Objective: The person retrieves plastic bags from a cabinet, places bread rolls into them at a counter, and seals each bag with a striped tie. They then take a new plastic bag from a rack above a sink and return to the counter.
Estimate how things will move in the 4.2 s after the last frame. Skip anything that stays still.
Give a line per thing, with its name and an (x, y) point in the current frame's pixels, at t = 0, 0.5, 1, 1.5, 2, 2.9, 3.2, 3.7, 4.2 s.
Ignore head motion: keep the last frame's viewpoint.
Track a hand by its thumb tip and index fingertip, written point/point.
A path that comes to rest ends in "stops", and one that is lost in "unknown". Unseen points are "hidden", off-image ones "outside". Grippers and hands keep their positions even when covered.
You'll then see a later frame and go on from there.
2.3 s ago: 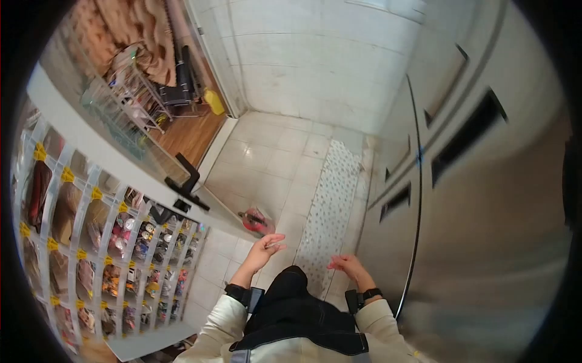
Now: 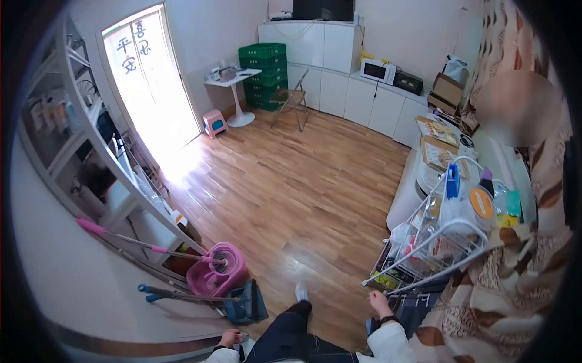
white cabinet door: (338, 48) (338, 48) (338, 48) (338, 48) (338, 48) (349, 49) (346, 48) (366, 55) (370, 55)
left hand: (237, 330)/(240, 331) (264, 213)/(266, 214) (264, 131)/(265, 132) (289, 79)/(290, 80) (287, 64)/(287, 66) (286, 63)/(285, 65) (284, 67)/(283, 69) (306, 62)/(307, 62) (325, 53)/(326, 51)
right hand: (370, 293)/(369, 295) (376, 268)/(375, 269) (361, 140)/(361, 143) (364, 159)/(364, 162) (340, 84)/(339, 85) (335, 73)/(332, 73) (332, 73)/(327, 73) (342, 79)/(343, 82) (352, 98)/(351, 101)

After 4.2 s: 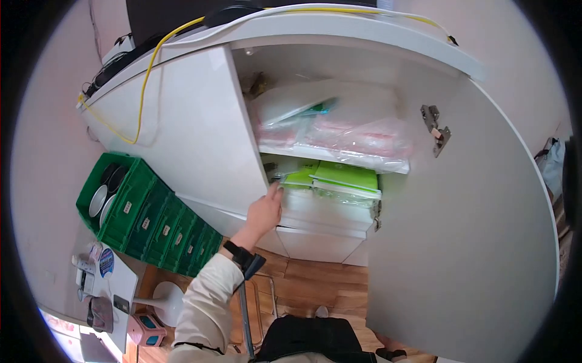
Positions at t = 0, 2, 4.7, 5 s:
white cabinet door: (209, 136) (167, 171) (187, 156) (181, 155)
left hand: (277, 207)/(280, 190) (249, 232)/(250, 227) (253, 230)/(254, 223) (253, 231)/(254, 223)

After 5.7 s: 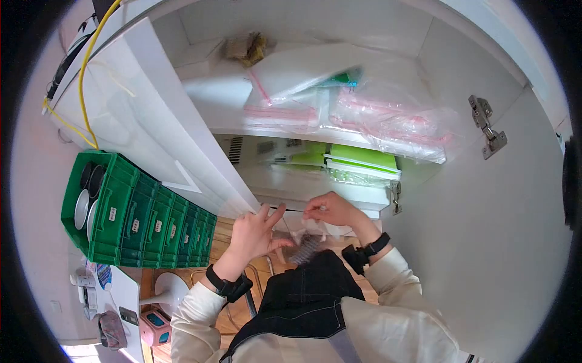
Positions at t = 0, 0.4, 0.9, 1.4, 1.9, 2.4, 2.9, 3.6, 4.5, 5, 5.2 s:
white cabinet door: (496, 231) (496, 231) (496, 231) (496, 231) (496, 231) (496, 231) (496, 231) (496, 231) (496, 231) (401, 200) (377, 152)
white cabinet door: (164, 132) (169, 132) (167, 134) (174, 126) (175, 125) (179, 121) (177, 121) (187, 128) (181, 250) stops
clear plastic bag with striped edge: (305, 240) (276, 223) (278, 216) (283, 215) (280, 214) (287, 215) (286, 215) (319, 260) (340, 350) (331, 360) (322, 360)
clear plastic bag with striped edge: hidden hidden hidden hidden hidden hidden (315, 159) (334, 217) (347, 348) (335, 361) outside
left hand: (289, 242)/(281, 205) (269, 222)/(269, 221) (268, 226)/(268, 223) (269, 227)/(267, 223) (269, 226)/(268, 222) (271, 220)/(270, 216) (274, 216)/(270, 215) (307, 254)/(322, 247) (334, 348)/(335, 342) (319, 359)/(319, 354) (324, 357)/(324, 353)
right hand: (309, 216)/(306, 218) (307, 179)/(304, 181) (316, 161)/(321, 158) (323, 150)/(322, 137) (327, 140)/(329, 133) (329, 140)/(331, 133) (351, 135)/(356, 127) (383, 230)/(375, 220) (422, 354)/(440, 341) (358, 359)/(370, 340) (369, 360)/(373, 348)

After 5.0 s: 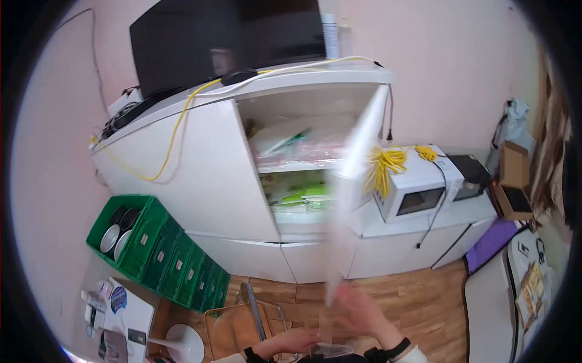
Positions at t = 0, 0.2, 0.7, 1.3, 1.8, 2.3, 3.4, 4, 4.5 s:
white cabinet door: (350, 195) (328, 172) (328, 172) hidden hidden hidden hidden hidden hidden
clear plastic bag with striped edge: (330, 347) (324, 352) outside hidden hidden hidden hidden hidden hidden
clear plastic bag with striped edge: (335, 348) outside outside hidden hidden hidden hidden hidden hidden
left hand: (317, 344)/(317, 342) (324, 347)/(324, 345) outside unknown
right hand: (345, 316)/(348, 292) (367, 335)/(368, 323) outside outside unknown

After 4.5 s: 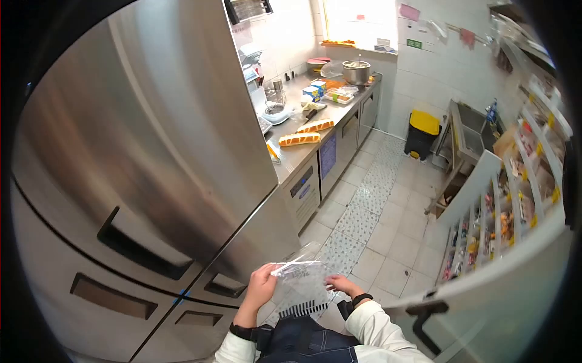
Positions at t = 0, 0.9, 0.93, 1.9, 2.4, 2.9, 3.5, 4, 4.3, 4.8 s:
clear plastic bag with striped edge: (300, 289) (342, 101) (344, 98) (311, 72) (321, 72) (341, 67) (343, 75) (349, 82) (358, 79) (376, 82)
clear plastic bag with striped edge: (298, 283) (341, 84) (343, 82) (325, 68) (306, 79) (307, 83) (321, 61) hidden hidden hidden
left hand: (278, 271)/(285, 265) (331, 93)/(336, 95) (332, 91)/(337, 93) (298, 70)/(298, 70) (316, 72)/(314, 71) (325, 67)/(327, 71) (325, 70)/(329, 73) (330, 74)/(329, 74) (355, 79)/(346, 80) (377, 81)/(374, 83)
right hand: (327, 280)/(325, 282) (398, 149)/(396, 150) (394, 135)/(392, 137) (328, 67)/(325, 68) (309, 84)/(312, 86) (312, 86)/(313, 85) (341, 75)/(334, 80) (363, 87)/(363, 88) (368, 79)/(369, 80) (380, 82)/(378, 80)

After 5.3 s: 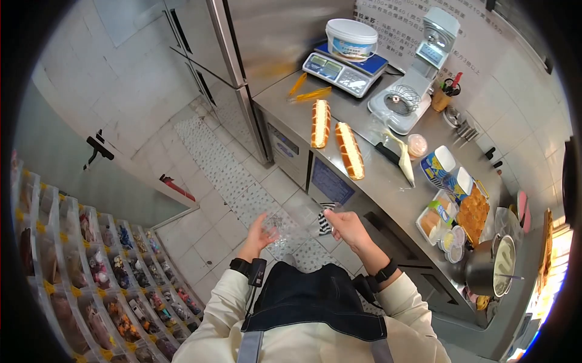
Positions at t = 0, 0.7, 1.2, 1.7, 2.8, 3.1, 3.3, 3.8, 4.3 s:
clear plastic bag with striped edge: (296, 227) (284, 217) (287, 211) (299, 217) (279, 199) (265, 182) (263, 190) (263, 196) (258, 202)
left hand: (267, 212)/(267, 216) (293, 218)/(288, 213) (289, 210)/(285, 209) (296, 223)/(294, 217) (193, 229)/(217, 220) (249, 216)/(279, 202) (269, 199)/(278, 192) (261, 202)/(266, 199) (255, 206)/(262, 203)
right hand: (325, 210)/(330, 231) (297, 199)/(310, 218) (306, 226)/(302, 213) (305, 235)/(306, 223) (320, 202)/(318, 204) (297, 196)/(309, 205) (296, 198)/(308, 208) (352, 163)/(375, 147) (345, 163)/(365, 147)

